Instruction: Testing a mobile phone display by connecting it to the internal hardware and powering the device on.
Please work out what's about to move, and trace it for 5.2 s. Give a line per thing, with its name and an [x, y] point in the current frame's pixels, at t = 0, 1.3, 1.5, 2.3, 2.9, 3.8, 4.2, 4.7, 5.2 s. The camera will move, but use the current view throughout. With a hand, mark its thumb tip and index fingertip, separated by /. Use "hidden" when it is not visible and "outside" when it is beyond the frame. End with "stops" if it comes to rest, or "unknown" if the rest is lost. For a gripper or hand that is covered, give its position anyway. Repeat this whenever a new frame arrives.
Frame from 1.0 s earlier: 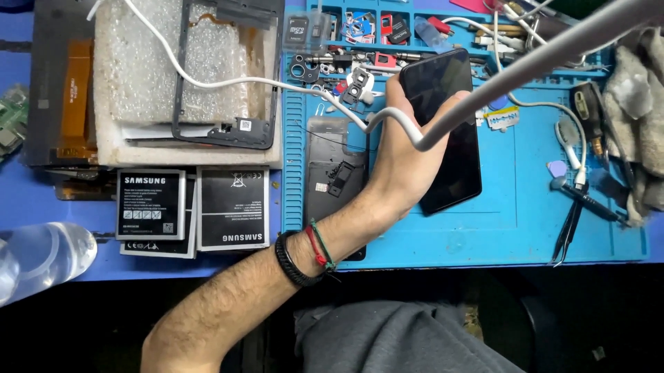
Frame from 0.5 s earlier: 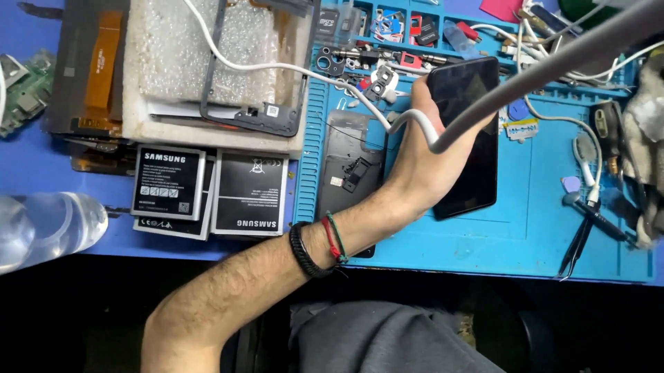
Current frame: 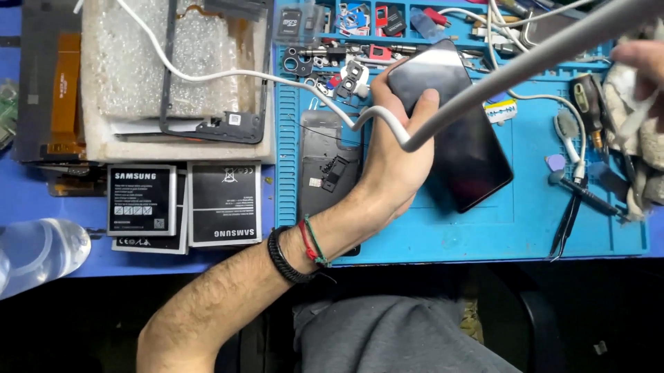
black smartphone: [451, 124] [442, 94] [430, 83] [425, 80] stops
white USB charging cable: [635, 117] [533, 172] [523, 152] [514, 137] [509, 132] [509, 133] [519, 135] stops
left hand: [425, 91]/[406, 66] [400, 76]/[371, 47] [385, 68]/[357, 39] [382, 65]/[352, 38] [382, 64]/[345, 37] [380, 66]/[344, 36] [380, 66]/[350, 40] stops
right hand: [615, 50]/[620, 79] [536, 180]/[528, 163] [542, 163]/[517, 131] [511, 137]/[519, 130] [507, 131]/[513, 129] [506, 135]/[517, 134] [515, 138]/[520, 128] [515, 135]/[524, 126] [514, 132]/[522, 128]

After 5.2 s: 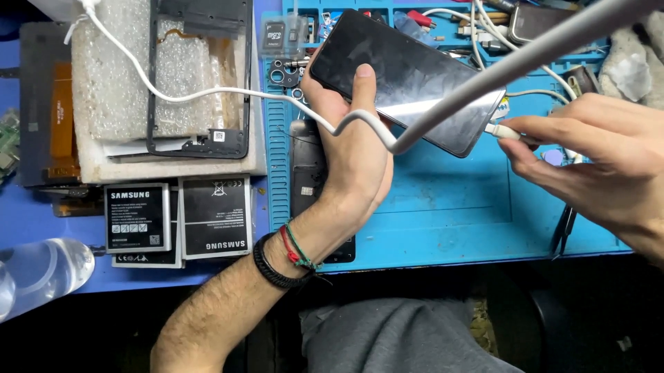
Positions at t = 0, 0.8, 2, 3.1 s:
black smartphone: [407, 83] [406, 83] [414, 81] [394, 74]
white USB charging cable: [505, 132] [506, 127] [505, 134] [486, 126]
left hand: [359, 72]/[334, 49] [358, 72]/[329, 47] [360, 65]/[335, 40] [358, 64]/[311, 35]
right hand: [500, 132]/[507, 127] [502, 127]/[510, 120] [497, 148]/[510, 127] [485, 125]/[498, 119]

